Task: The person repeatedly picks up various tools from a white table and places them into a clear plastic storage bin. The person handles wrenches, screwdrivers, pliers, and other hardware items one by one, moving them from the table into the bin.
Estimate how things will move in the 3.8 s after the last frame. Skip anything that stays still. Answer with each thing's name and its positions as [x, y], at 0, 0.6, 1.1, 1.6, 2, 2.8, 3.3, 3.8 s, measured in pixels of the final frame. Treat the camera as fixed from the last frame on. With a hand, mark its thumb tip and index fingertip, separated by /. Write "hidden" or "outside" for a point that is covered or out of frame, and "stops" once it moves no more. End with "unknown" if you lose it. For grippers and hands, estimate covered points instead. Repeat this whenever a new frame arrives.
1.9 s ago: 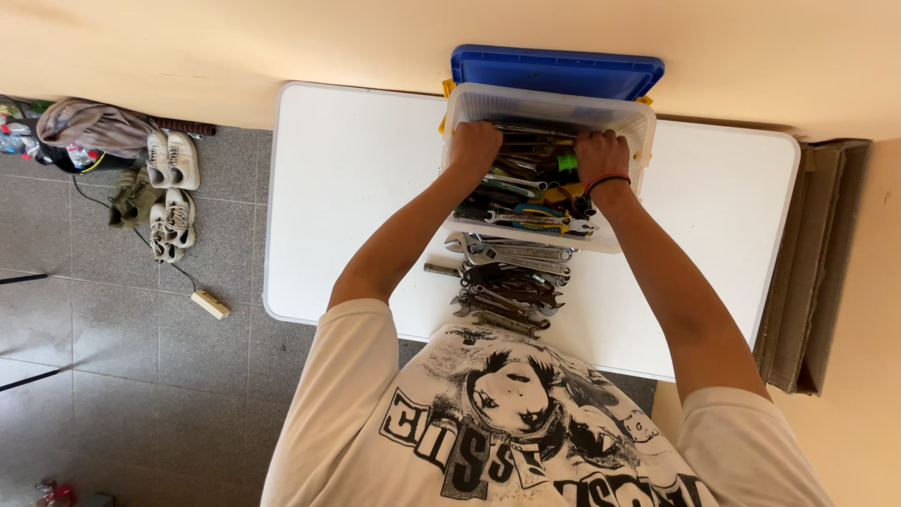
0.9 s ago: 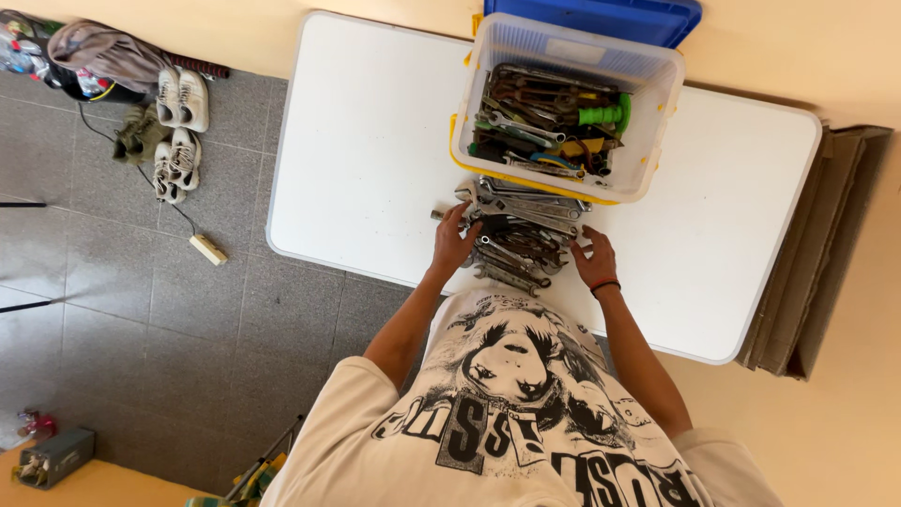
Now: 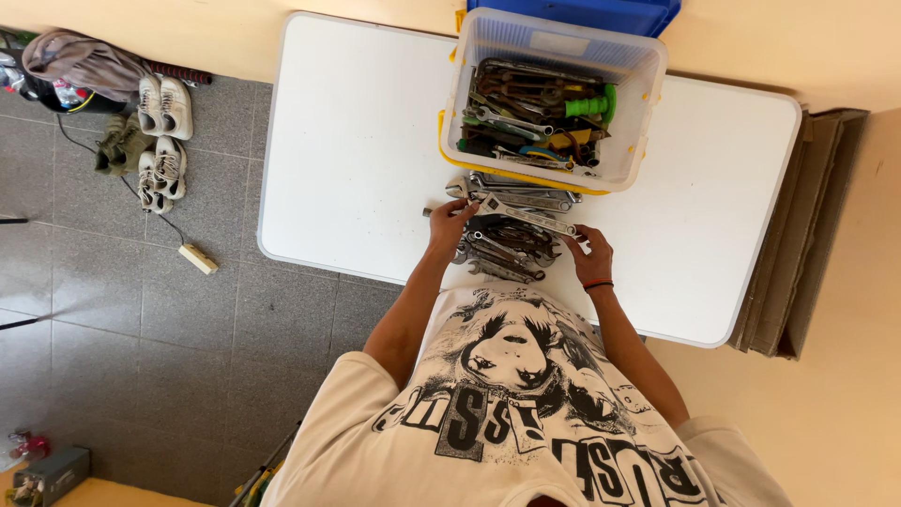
smaller silver adjustable wrench: [528, 218] [549, 220] [552, 156] [526, 148] [528, 149] [523, 130] stops
left hand: [476, 206]/[468, 203] [478, 212]/[477, 204] [489, 151]/[479, 114] [485, 158]/[480, 124] [479, 145]/[482, 135] [487, 143]/[490, 133] [467, 185]/[469, 175] [468, 211]/[455, 198]
right hand: [565, 238]/[576, 228] [596, 239]/[608, 221] [603, 179]/[602, 155] [568, 161]/[559, 141] [551, 164]/[551, 147] [552, 139]/[551, 124] [586, 198]/[588, 194] [559, 219]/[568, 208]

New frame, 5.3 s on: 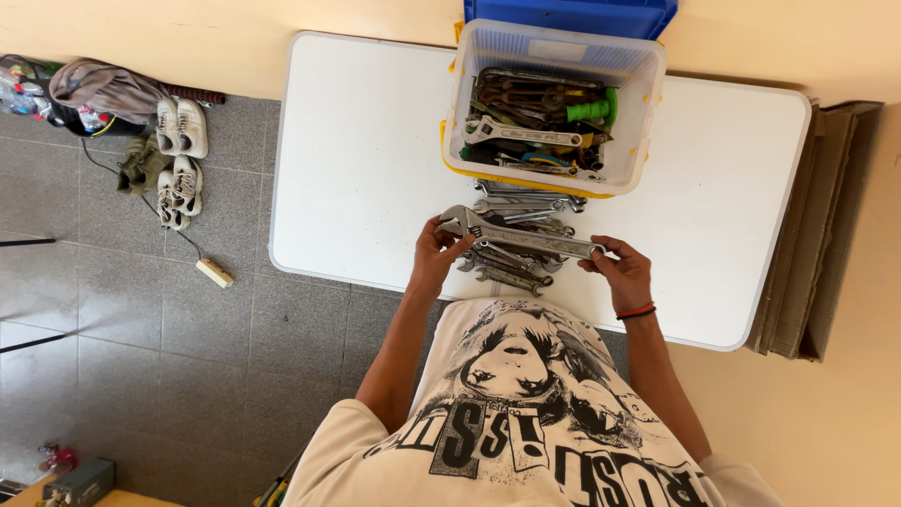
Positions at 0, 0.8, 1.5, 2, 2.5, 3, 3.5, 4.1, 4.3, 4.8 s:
larger silver adjustable wrench: [521, 237] [536, 151] [542, 103] [543, 102] stops
left hand: [472, 238]/[456, 218] [492, 161]/[460, 116] [495, 115]/[475, 71] [510, 117]/[484, 68] [514, 111]/[492, 66] [496, 185]/[496, 177] [442, 246]/[446, 223] [471, 230]/[470, 216] stops
right hand: [595, 255]/[593, 241] [609, 181]/[612, 159] [593, 124]/[594, 102] [573, 123]/[585, 95] [573, 117]/[588, 92] [562, 182]/[572, 172] [525, 263]/[528, 254] [498, 230]/[496, 214] [492, 228]/[494, 213] [499, 228]/[503, 216]

